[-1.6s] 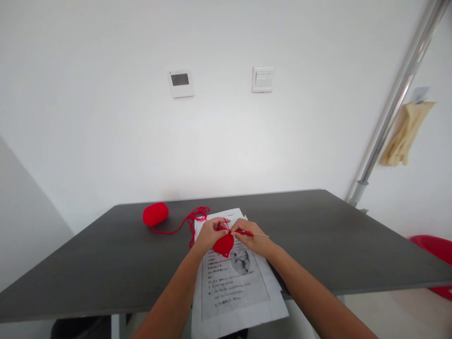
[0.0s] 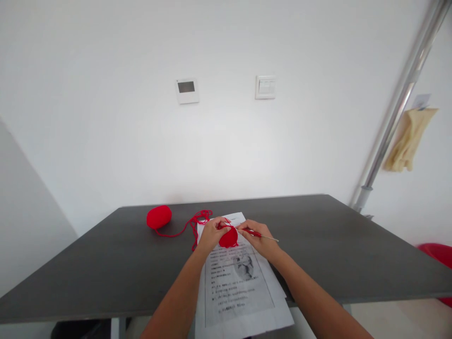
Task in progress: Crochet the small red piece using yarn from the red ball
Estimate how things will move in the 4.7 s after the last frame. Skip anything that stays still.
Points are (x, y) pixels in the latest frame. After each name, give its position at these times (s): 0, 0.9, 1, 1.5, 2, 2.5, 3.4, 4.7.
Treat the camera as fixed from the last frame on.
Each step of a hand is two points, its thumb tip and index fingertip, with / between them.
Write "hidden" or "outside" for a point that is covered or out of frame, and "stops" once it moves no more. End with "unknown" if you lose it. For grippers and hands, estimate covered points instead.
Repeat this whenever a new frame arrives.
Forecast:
small red crochet piece: (228, 237) (229, 246) (229, 245) (231, 245) (230, 244) (231, 247) (230, 245) (217, 244)
red-handled crochet hook: (254, 233) (253, 234) (253, 234) (253, 232) (252, 232) (252, 235) (249, 242) (253, 231)
left hand: (230, 228)/(229, 224) (232, 236)/(234, 228) (233, 236)/(235, 227) (234, 234)/(235, 220) (233, 233)/(232, 214) (234, 235)/(233, 216) (231, 232)/(234, 218) (225, 234)/(230, 223)

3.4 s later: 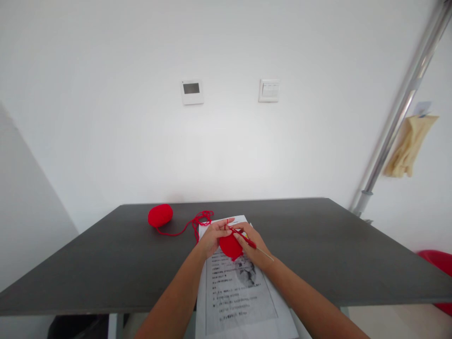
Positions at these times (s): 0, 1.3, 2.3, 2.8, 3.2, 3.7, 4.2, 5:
small red crochet piece: (231, 245) (218, 243) (217, 243) (224, 244) stops
red-handled crochet hook: (250, 242) (254, 232) (256, 232) (257, 230) (256, 230) (253, 233) (250, 239) (250, 235)
left hand: (232, 232)/(235, 218) (227, 234)/(231, 223) (225, 236)/(229, 229) (233, 234)/(229, 234) stops
right hand: (236, 234)/(231, 230) (238, 231)/(236, 232) (240, 232)/(239, 234) (242, 227)/(241, 228) (242, 227)/(240, 228) (239, 230)/(236, 230) stops

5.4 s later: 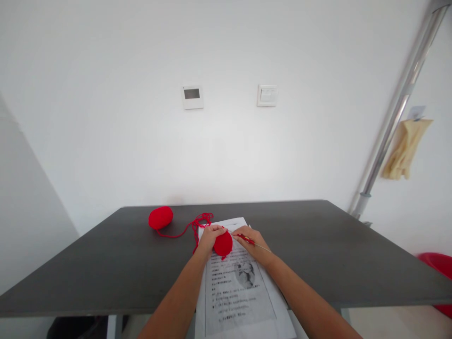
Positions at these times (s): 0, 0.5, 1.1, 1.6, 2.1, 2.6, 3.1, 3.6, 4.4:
red-handled crochet hook: (248, 240) (248, 239) (245, 242) (240, 240) (238, 246) stops
right hand: (236, 237)/(231, 237) (236, 235)/(234, 238) (235, 236)/(232, 239) (245, 235)/(235, 229) (247, 235)/(246, 236) (244, 235)/(243, 236) (245, 236)/(240, 234) (245, 236)/(240, 235) (244, 232)/(241, 232)

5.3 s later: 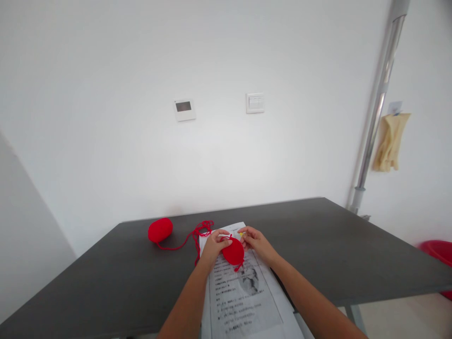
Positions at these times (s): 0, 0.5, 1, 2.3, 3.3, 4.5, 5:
right hand: (241, 237)/(240, 234) (245, 237)/(245, 237) (244, 235)/(244, 235) (240, 234)/(240, 234) (242, 233)/(236, 229) (232, 236)/(235, 236) (237, 235)/(239, 236)

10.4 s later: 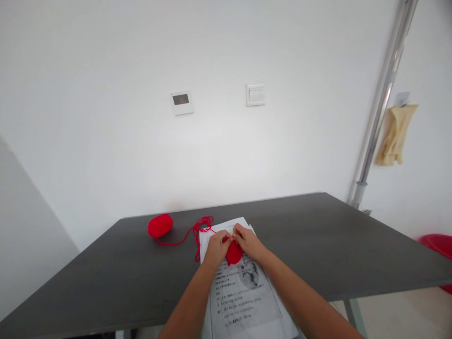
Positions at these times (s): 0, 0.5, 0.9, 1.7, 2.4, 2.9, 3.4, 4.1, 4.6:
small red crochet piece: (234, 251) (234, 251) (234, 251) (233, 247) (229, 244) (230, 245) (235, 244) (230, 242) (235, 228)
small yellow stitch marker: (232, 236) (233, 235) (234, 236) (233, 232) (230, 233) (231, 233) (232, 233) (229, 227) (240, 216)
left hand: (230, 240)/(233, 242) (230, 238)/(234, 240) (231, 238)/(235, 240) (228, 234)/(231, 233) (215, 231)/(218, 225) (215, 231)/(217, 224) (228, 238)/(227, 230) (222, 232)/(222, 225) (217, 226)/(217, 223)
right hand: (236, 236)/(236, 238) (236, 233)/(235, 235) (237, 234)/(237, 236) (238, 231)/(237, 234) (236, 234)/(235, 235) (236, 239)/(234, 239) (241, 234)/(238, 235) (233, 232)/(233, 235) (241, 222)/(240, 224)

